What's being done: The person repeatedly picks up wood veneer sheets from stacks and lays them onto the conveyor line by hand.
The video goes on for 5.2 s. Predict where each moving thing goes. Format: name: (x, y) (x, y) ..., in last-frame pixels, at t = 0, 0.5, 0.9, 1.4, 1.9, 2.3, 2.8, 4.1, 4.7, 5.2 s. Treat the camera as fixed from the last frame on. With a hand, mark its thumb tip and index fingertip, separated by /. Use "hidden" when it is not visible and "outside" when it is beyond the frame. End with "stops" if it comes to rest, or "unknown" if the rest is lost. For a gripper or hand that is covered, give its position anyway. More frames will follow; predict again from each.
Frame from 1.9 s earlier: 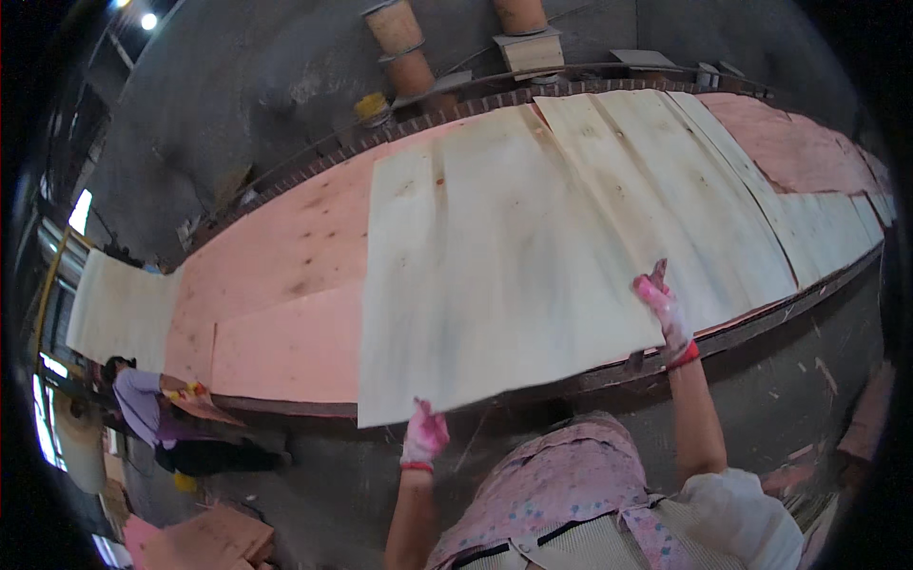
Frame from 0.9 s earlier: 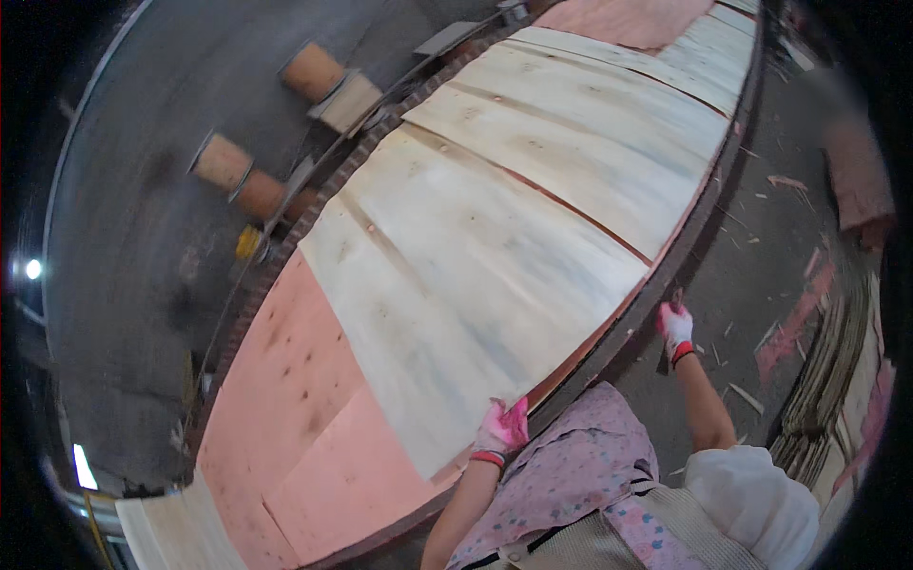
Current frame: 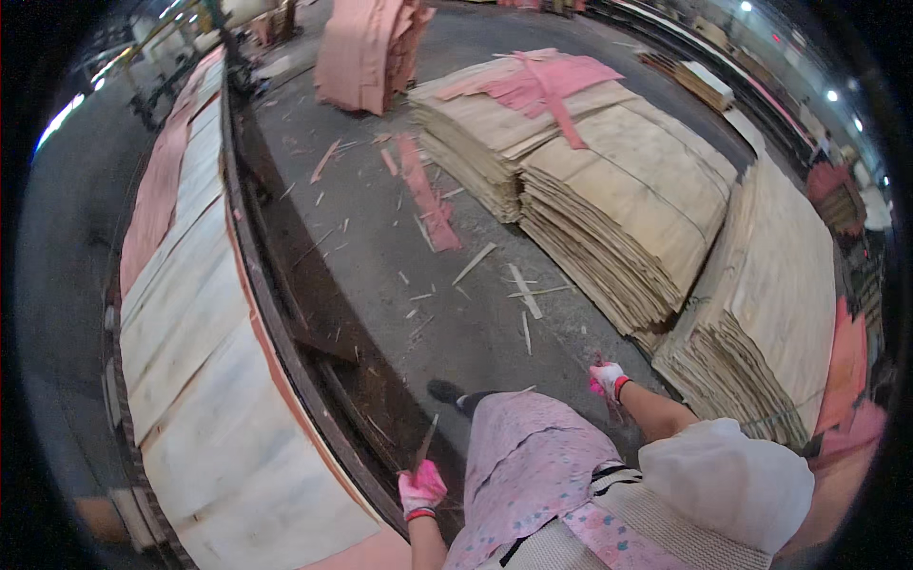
dark metal scraper knife: (608, 390) (695, 350) (733, 320) (717, 267) (711, 395) hidden hidden (297, 372) (308, 373) (437, 297)
beige knotted veneer sheet: (778, 271) (778, 271) (791, 267) (791, 246) (767, 236) (662, 136) (306, 221) (211, 429) (223, 421) (232, 429)
left hand: (402, 470)/(420, 464) (438, 400)/(453, 400) (530, 286)/(546, 295) (716, 220)/(717, 254) (702, 203)/(703, 207) (584, 162)/(579, 162) (382, 422)/(376, 418) (369, 531)/(369, 525) (368, 517)/(369, 523) (350, 502)/(359, 495)
right hand: (589, 370)/(591, 372) (691, 337)/(699, 339) (729, 319)/(740, 316) (719, 263)/(721, 272) (726, 394)/(723, 385) (679, 283)/(667, 281) (501, 241)/(489, 239) (276, 368)/(280, 361) (294, 354)/(297, 354) (439, 270)/(440, 274)

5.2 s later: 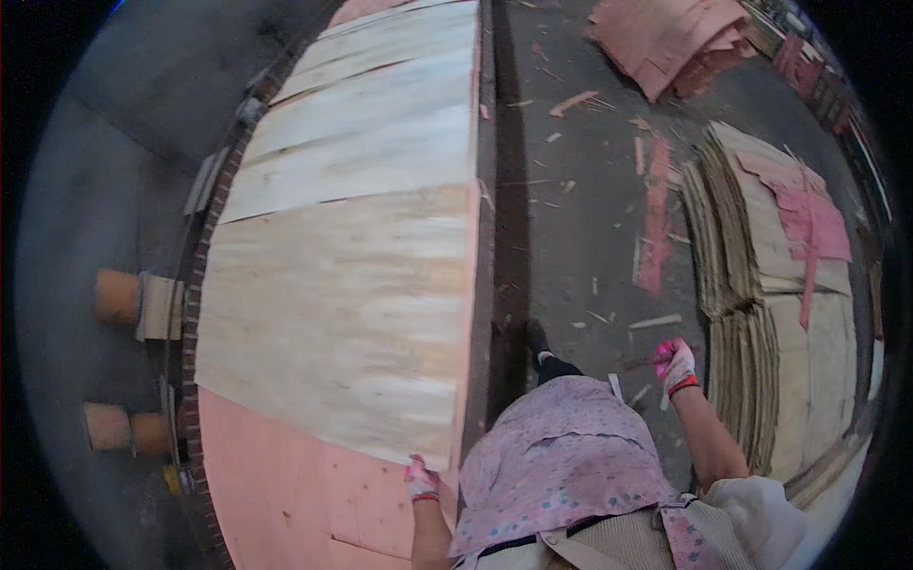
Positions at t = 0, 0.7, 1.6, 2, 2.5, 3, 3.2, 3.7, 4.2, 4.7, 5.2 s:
dark metal scraper knife: (649, 361) (715, 512) (741, 545) (748, 531) (761, 537) (740, 497) (709, 517) (716, 494) (722, 466) (727, 434) (630, 304)
beige knotted veneer sheet: (342, 313) (253, 278) stops
beige knotted veneer sheet: hidden (801, 550) hidden hidden hidden (781, 561) (774, 559) (808, 523) (844, 459) (767, 268) (467, 225)
smooth white veneer sheet: hidden hidden hidden hidden hidden outside outside hidden hidden (842, 303) (571, 104)
left hand: (409, 452)/(420, 449) (511, 402)/(509, 405) (647, 394)/(639, 395) (613, 382)/(601, 385) (680, 371)/(671, 372) (775, 485)/(756, 496) (751, 498)/(744, 492) (805, 493)/(803, 486) (832, 495)/(835, 480) (586, 481)/(578, 471) (469, 379)/(472, 377)
right hand: (670, 340)/(670, 347) (731, 514)/(726, 515) (754, 555)/(750, 551) (748, 556)/(748, 546) (760, 556)/(760, 550) (745, 507)/(746, 498) (714, 532)/(716, 517) outside (750, 514)/(751, 493) (763, 399)/(748, 381) (652, 252)/(639, 263)

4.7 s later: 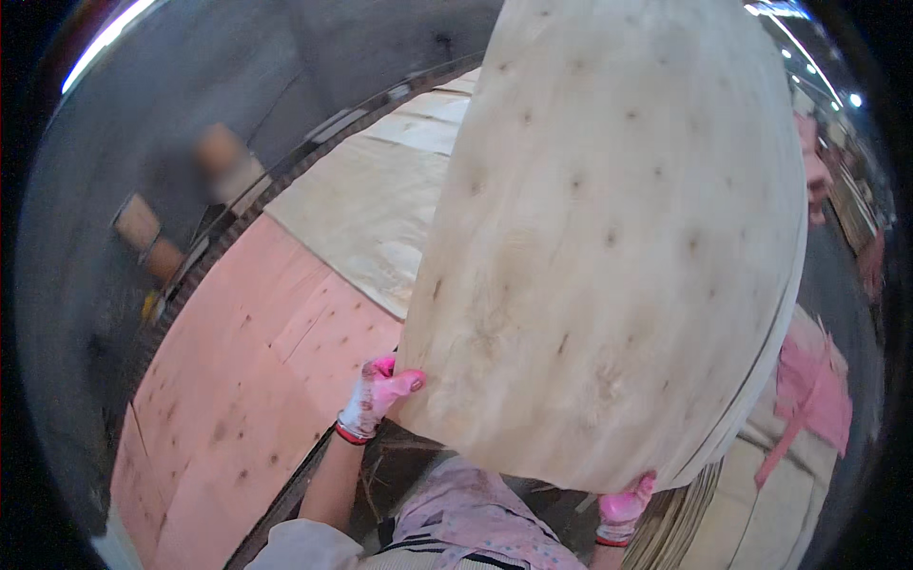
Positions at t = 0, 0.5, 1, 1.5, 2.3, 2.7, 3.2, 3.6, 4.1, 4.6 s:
dark metal scraper knife: (599, 497) (550, 328) (580, 311) (592, 254) hidden hidden (360, 414) (441, 404) (386, 397) (384, 389)
beige knotted veneer sheet: (606, 242) (449, 206) (462, 208) (491, 158) (442, 146) (303, 221) (237, 331) (265, 339) (260, 317) (275, 312)
smooth white veneer sheet: (763, 363) (575, 180) (423, 213) stops
left hand: (417, 380)/(417, 373) (405, 321)/(409, 326) (408, 364)/(398, 372) (526, 216)/(518, 223) (487, 183)/(488, 191) (291, 324)/(296, 314) (258, 469)/(262, 463) (265, 486)/(261, 486) (220, 461)/(215, 460) (217, 474)/(224, 472)
right hand: (654, 476)/(643, 451) (584, 293)/(573, 301) (587, 284)/(592, 293) (576, 249)/(579, 249) (535, 278)/(544, 253) (455, 330)/(444, 305) (373, 411)/(369, 390) (441, 375)/(444, 390) (393, 362)/(392, 367) (387, 357)/(388, 362)

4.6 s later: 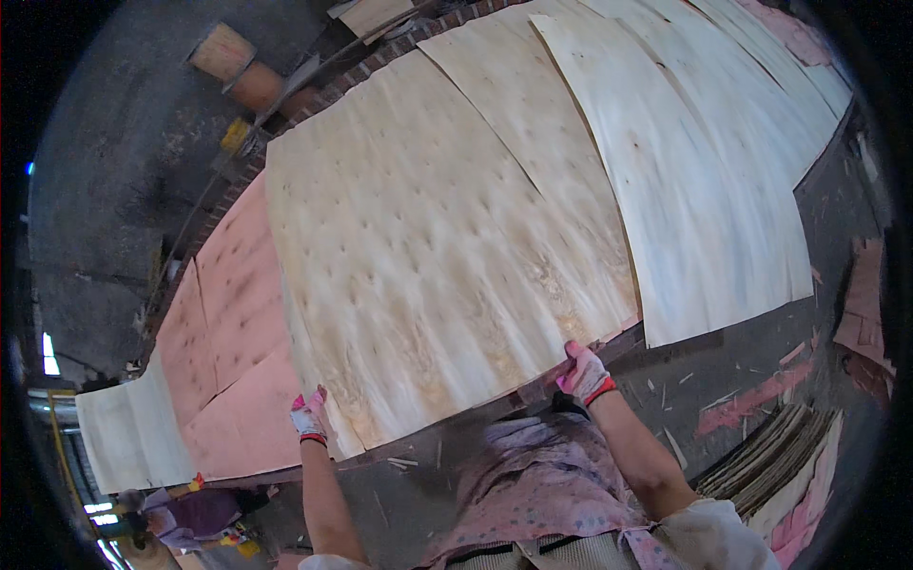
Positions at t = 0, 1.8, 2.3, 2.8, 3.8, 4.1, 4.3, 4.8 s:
dark metal scraper knife: (549, 379) (347, 276) (349, 282) (345, 285) (656, 370) (657, 375) (606, 437) hidden
beige knotted veneer sheet: (435, 242) (443, 215) stops
smooth white veneer sheet: (682, 185) (682, 185) (682, 185) (682, 185) (682, 185) (699, 218) (680, 237) (494, 328)
narrow pale veneer strip: hidden (319, 343) (310, 366) (315, 346) (357, 385) (357, 385) (357, 385) hidden
left hand: (301, 394)/(309, 387) (371, 375)/(372, 381) (338, 387)/(338, 384) (372, 390)/(358, 362) (383, 381)/(372, 369) (534, 336)/(540, 321) (594, 320)/(594, 317) (329, 407)/(334, 388)
right hand: (567, 340)/(566, 346) (341, 296)/(341, 294) (341, 306)/(337, 298) (335, 307)/(327, 297) (679, 345)/(675, 349) (673, 336)/(681, 335) (628, 406)/(629, 391) (686, 457)/(671, 435)

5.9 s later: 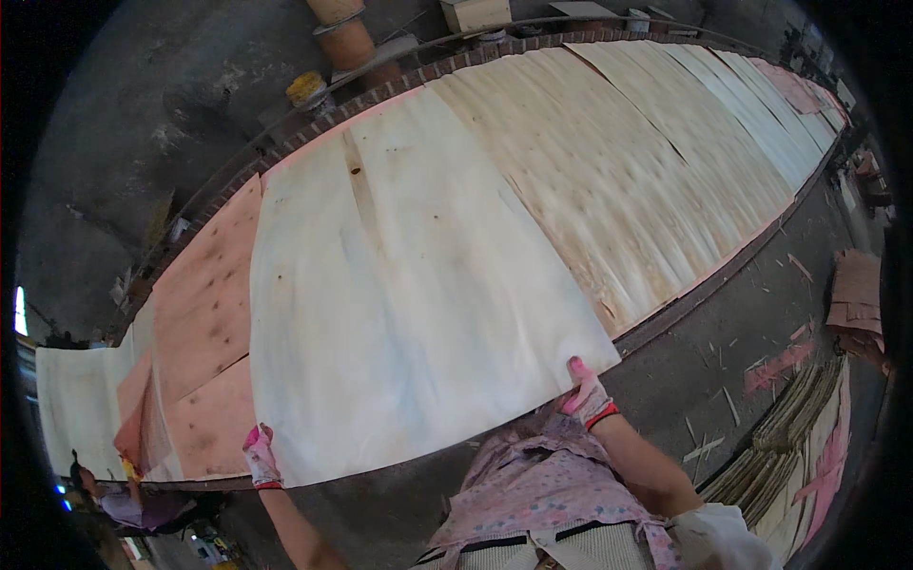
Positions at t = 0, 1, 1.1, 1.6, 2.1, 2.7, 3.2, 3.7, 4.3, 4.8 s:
dark metal scraper knife: (559, 403) (546, 377) (539, 370) (620, 450) (637, 490) (717, 434) (730, 438) (811, 379) (861, 322) (883, 348)
smooth white veneer sheet: (407, 285) (406, 299) (390, 300) (410, 280) (416, 277) (434, 229) stops
left hand: (264, 423)/(266, 419) (293, 410)/(294, 413) (304, 407)/(302, 415) (313, 394)/(298, 394) (523, 391)/(509, 358) (493, 339)/(491, 329) (794, 260)/(792, 258) (777, 253)/(767, 259) (821, 247)/(818, 251) (851, 256)/(848, 254)
right hand: (578, 354)/(562, 350) (571, 353)/(566, 356) (578, 354)/(573, 356) (640, 436)/(638, 434) (661, 481)/(655, 485) (727, 415)/(727, 414) (741, 435)/(737, 436) (786, 381)/(782, 383) (865, 317)/(863, 319) unknown

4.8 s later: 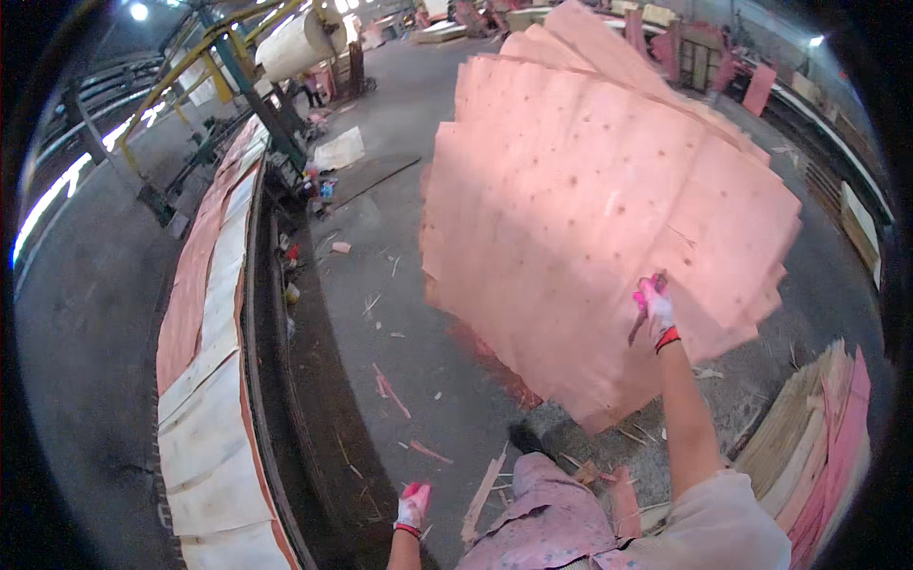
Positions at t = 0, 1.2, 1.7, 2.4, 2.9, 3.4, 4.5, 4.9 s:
dark metal scraper knife: (645, 311) (524, 296) (325, 341) (133, 410) (216, 444) (237, 440) (229, 422) (240, 425)
pink veneer sheet: (564, 228) (415, 230) (241, 289) (78, 393) (195, 471) (224, 478) (220, 474) (211, 474)
left hand: (425, 488)/(422, 486) (357, 266)/(343, 251) (89, 364)/(85, 350) (80, 449)/(67, 440) (188, 470)/(188, 470) (256, 548)/(260, 537) (244, 510)/(249, 500) (239, 506)/(244, 491)
right hand: (641, 287)/(642, 281) (519, 267)/(512, 263) (309, 305)/(308, 298) (114, 372)/(107, 391) (200, 415)/(198, 427) (229, 429)/(232, 431) (218, 414)/(223, 415) (229, 414)/(233, 419)

